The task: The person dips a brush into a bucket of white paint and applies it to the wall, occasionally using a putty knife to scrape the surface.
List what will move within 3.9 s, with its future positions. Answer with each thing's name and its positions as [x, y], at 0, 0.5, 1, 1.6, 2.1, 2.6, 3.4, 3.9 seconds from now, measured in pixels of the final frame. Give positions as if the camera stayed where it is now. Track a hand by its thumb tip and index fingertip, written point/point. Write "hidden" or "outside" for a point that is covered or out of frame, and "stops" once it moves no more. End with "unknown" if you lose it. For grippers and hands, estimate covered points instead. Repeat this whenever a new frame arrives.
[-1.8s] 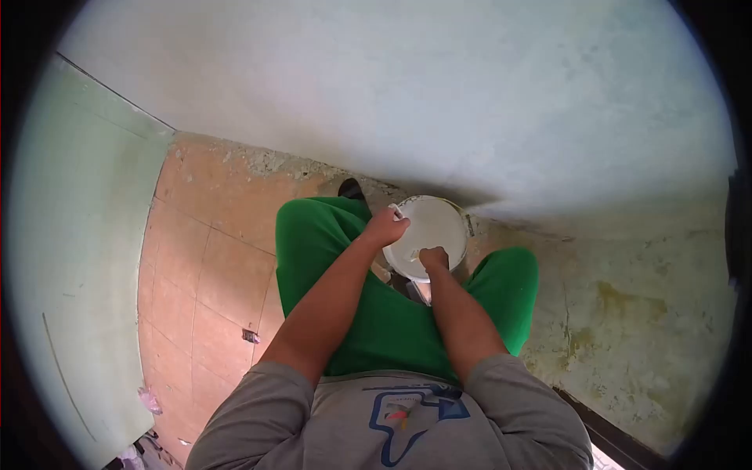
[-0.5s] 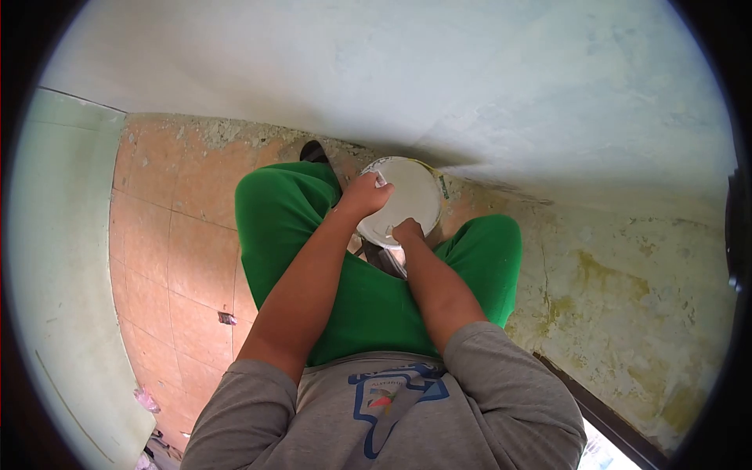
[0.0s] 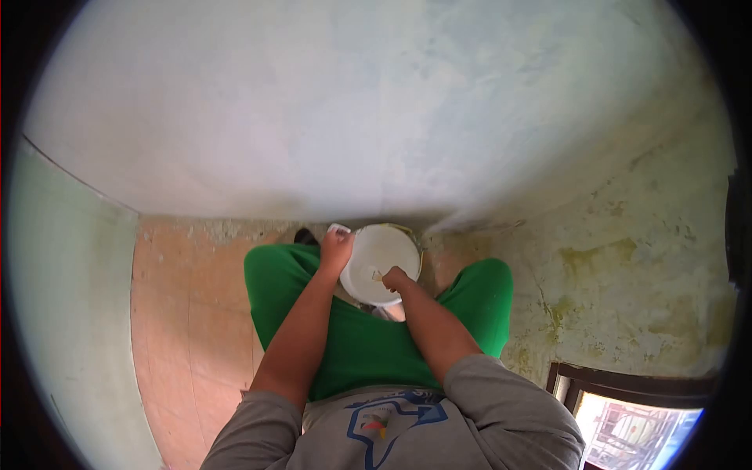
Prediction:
paint brush with wooden handle: [377, 276] [412, 247] [452, 220] [690, 117] hidden hidden hidden hidden
small paint-covered white scrap: [340, 229] [349, 235] [343, 240] [405, 190] [446, 192] [438, 179] [410, 200] [410, 208]
left hand: [349, 233]/[347, 235] [362, 236]/[357, 235] [356, 242]/[351, 240] [422, 214]/[419, 204] [454, 210]/[453, 209] [445, 198]/[446, 200] [417, 212]/[415, 217] [417, 220]/[414, 223]
right hand: [384, 280]/[387, 283] [413, 259]/[418, 259] [444, 243]/[446, 245] [686, 169]/[696, 142] unknown

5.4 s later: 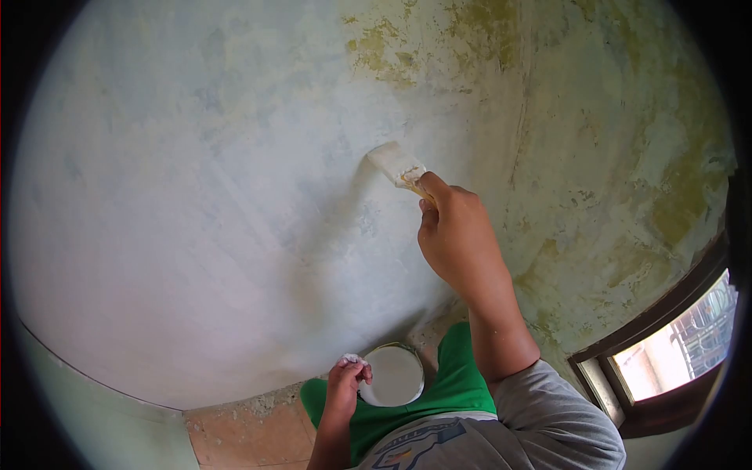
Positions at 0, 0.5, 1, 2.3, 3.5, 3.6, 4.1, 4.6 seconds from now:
paint brush with wooden handle: [408, 175] [405, 174] [446, 144] [439, 115] [446, 134] [434, 141] [448, 116] [457, 126]
small paint-covered white scrap: [353, 360] [353, 361] [357, 358] [364, 363] [379, 355] [380, 356] [374, 365] [364, 360]
left hand: [358, 364]/[361, 366] [360, 367]/[362, 365] [364, 363]/[366, 362] [370, 368]/[374, 368] [383, 360]/[386, 360] [385, 361]/[389, 361] [375, 371]/[383, 370] [353, 365]/[371, 366]
right hand: [431, 207]/[423, 185] [431, 201]/[423, 180] [469, 171]/[463, 152] [453, 153]/[458, 135] [469, 168]/[469, 153] [455, 172]/[454, 158] [470, 144]/[472, 140] [478, 149]/[478, 140]

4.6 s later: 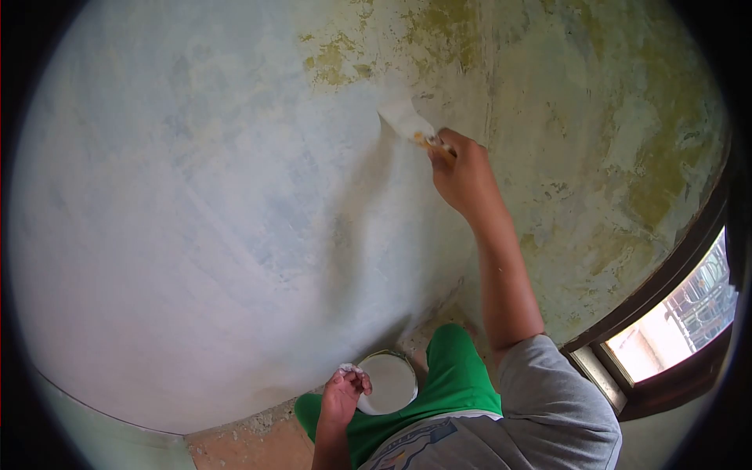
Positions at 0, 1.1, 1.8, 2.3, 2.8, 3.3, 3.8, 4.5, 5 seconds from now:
paint brush with wooden handle: [417, 133] [422, 133] [433, 157] [452, 101] [481, 131] [448, 141] [464, 128] [501, 248] [508, 290]
small paint-covered white scrap: [349, 369] [365, 370] [372, 370] [368, 374] [381, 364] [378, 366] [373, 368] [366, 372] [356, 375]
left hand: [339, 375]/[357, 374] [355, 374]/[373, 375] [362, 373]/[379, 375] [363, 377]/[376, 378] [375, 369]/[387, 372] [374, 371]/[385, 373] unknown
right hand: [439, 153]/[439, 144] [444, 160]/[442, 146] [453, 177]/[451, 162] [467, 125]/[468, 118] [489, 148]/[488, 135] [466, 152]/[464, 142] [476, 141]/[480, 133] [509, 183]/[519, 180] [516, 297]/[518, 299]

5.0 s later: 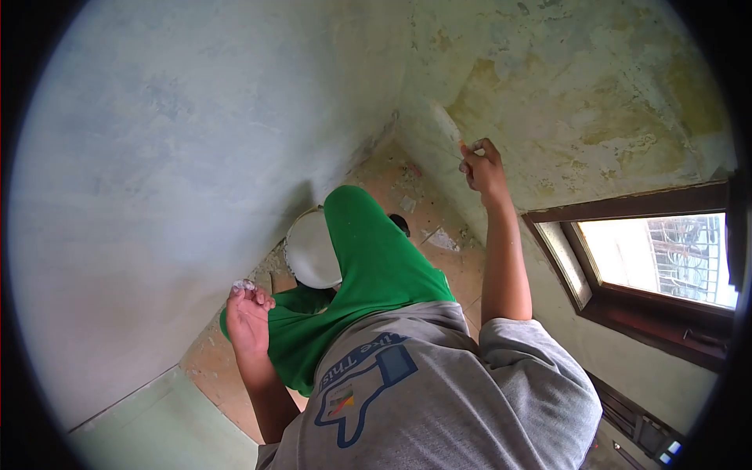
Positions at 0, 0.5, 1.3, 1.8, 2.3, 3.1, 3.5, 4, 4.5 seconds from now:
paint brush with wooden handle: [454, 135] [436, 38] hidden hidden hidden hidden hidden hidden hidden
small paint-covered white scrap: [244, 286] [232, 295] [236, 305] [243, 306] stops
left hand: [238, 289]/[249, 291] [235, 301]/[240, 296] [237, 311]/[247, 317] [241, 307]/[253, 320] stops
right hand: [465, 147]/[469, 151] [437, 58]/[439, 54] unknown

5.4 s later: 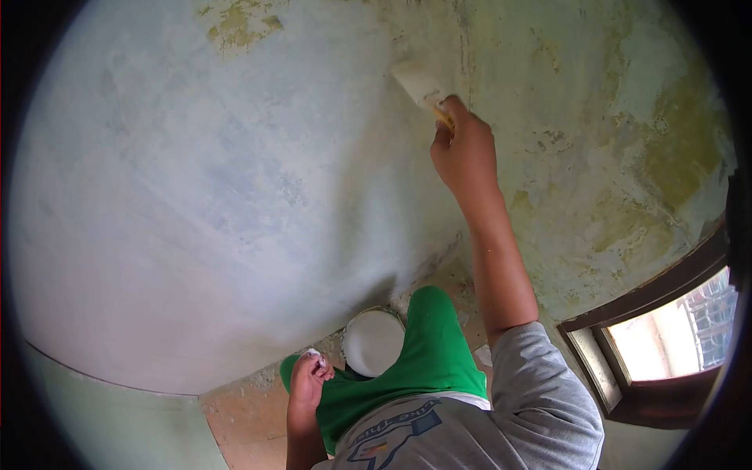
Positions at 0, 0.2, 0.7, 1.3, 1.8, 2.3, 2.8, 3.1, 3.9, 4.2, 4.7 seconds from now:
paint brush with wooden handle: [429, 96] [405, 78] [409, 111] [399, 70] [426, 36] [442, 73] [415, 72] [416, 178] [368, 343] [376, 344] [380, 343]
small paint-covered white scrap: [315, 356] [318, 356] [321, 352] [316, 350] [311, 354] [314, 351] [315, 350] [292, 338] [313, 339] stops
left hand: [313, 354]/[318, 367] [319, 357]/[325, 368] [321, 352]/[324, 364] [316, 351]/[321, 361] [309, 353]/[315, 364] [315, 351]/[319, 363] [313, 349]/[317, 358] [289, 334]/[293, 341] [322, 341]/[320, 343] stops
right hand: [445, 125]/[445, 109] [426, 109]/[426, 99] [430, 136]/[429, 123] [424, 110]/[422, 98] [443, 69]/[443, 50] [465, 104]/[460, 79] [436, 95]/[428, 74] [430, 204]/[440, 196] [373, 342]/[376, 345] [381, 344]/[384, 347] [385, 344]/[386, 347]

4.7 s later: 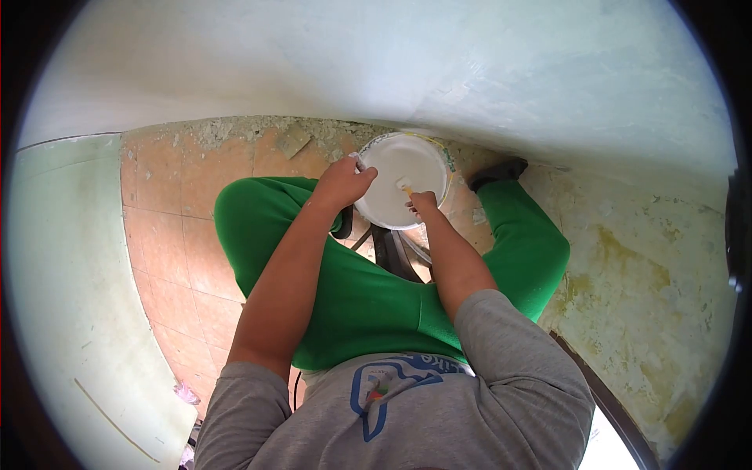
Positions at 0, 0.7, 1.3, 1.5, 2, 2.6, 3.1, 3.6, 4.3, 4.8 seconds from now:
paint brush with wooden handle: [407, 188] [410, 181] [634, 252] hidden hidden hidden hidden hidden [723, 275] hidden
small paint-covered white scrap: [358, 162] [337, 132] [506, 284] [558, 366] [622, 373] [636, 342] [629, 359] [616, 368] [596, 378] [596, 381]
left hand: [374, 172]/[359, 174] [354, 139]/[349, 142] [491, 288]/[510, 276] [534, 390]/[564, 355] [604, 422]/[618, 372] [634, 369]/[633, 344] [626, 380]/[625, 361] [610, 390]/[607, 374] [587, 397]/[584, 384] [590, 402]/[586, 384]
right hand: [410, 195]/[408, 198] [420, 188]/[420, 196] [626, 276]/[631, 264] [709, 331]/[719, 320] unknown

